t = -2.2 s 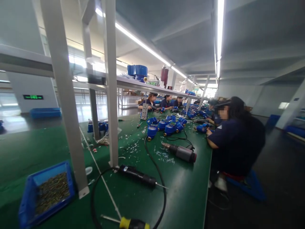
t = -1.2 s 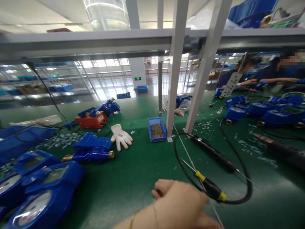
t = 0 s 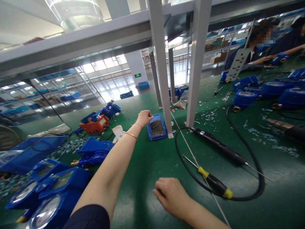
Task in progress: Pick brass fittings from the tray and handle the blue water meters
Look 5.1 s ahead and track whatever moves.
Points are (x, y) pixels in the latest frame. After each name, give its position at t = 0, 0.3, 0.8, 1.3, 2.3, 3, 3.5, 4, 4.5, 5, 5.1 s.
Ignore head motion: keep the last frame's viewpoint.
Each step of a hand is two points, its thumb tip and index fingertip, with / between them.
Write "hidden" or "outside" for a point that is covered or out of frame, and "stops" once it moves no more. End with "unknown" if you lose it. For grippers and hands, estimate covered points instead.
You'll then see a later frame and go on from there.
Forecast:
left hand: (151, 118)/(150, 117) (153, 123)/(154, 124) (155, 122)/(153, 122) (156, 131)/(156, 134) (164, 125)/(165, 126) (188, 132)/(185, 134) (160, 132)/(159, 132) (160, 131)/(158, 131) (157, 130)/(156, 130) (198, 146)/(200, 143) (191, 132)/(193, 130)

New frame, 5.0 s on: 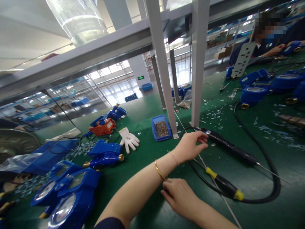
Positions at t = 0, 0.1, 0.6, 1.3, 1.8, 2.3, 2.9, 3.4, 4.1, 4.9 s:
left hand: (203, 145)/(205, 143) (196, 132)/(198, 130) (166, 130)/(164, 130) (164, 129)/(159, 129) (159, 122)/(159, 123) (240, 182)/(261, 182) (156, 127)/(154, 124) (156, 121)/(153, 120) (163, 129)/(161, 127) (162, 127)/(160, 125)
right hand: (164, 192)/(166, 196) (164, 191)/(166, 196) (165, 192)/(167, 197) (164, 192)/(167, 197) (164, 191)/(166, 197) (164, 191)/(162, 189) (163, 193)/(166, 197) stops

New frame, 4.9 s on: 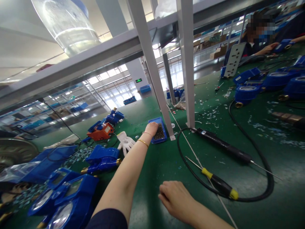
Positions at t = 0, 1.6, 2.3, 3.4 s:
small blue tray of brass fittings: (158, 132) (158, 132) (158, 132) (156, 140)
left hand: (159, 130)/(157, 128) (220, 143)/(221, 140) (155, 129)/(152, 128) (148, 137)/(150, 141)
right hand: (161, 196)/(163, 200) (161, 197)/(158, 195) (163, 197)/(165, 201) unknown

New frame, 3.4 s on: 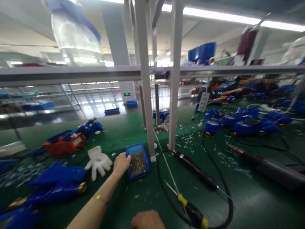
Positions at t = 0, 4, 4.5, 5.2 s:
small blue tray of brass fittings: (138, 162) (143, 166) stops

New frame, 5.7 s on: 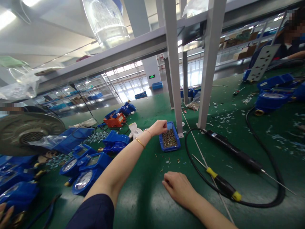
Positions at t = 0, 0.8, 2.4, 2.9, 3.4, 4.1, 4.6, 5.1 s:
left hand: (166, 129)/(166, 129) (182, 118)/(183, 120) (167, 141)/(166, 140) (172, 115)/(173, 115) (216, 142)/(208, 143) (170, 138)/(167, 137) (165, 143)/(166, 144) (170, 145)/(168, 143)

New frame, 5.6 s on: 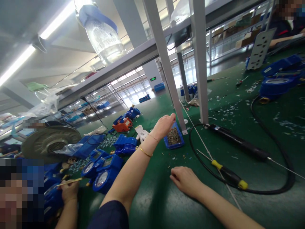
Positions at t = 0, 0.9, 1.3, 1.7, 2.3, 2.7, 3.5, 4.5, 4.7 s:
left hand: (174, 121)/(174, 121) (215, 135)/(209, 138) (170, 134)/(171, 135) (169, 129)/(168, 127) (170, 127)/(168, 127) (172, 129)/(170, 128) (172, 129)/(169, 129) (174, 132)/(174, 132) (170, 123)/(170, 125)

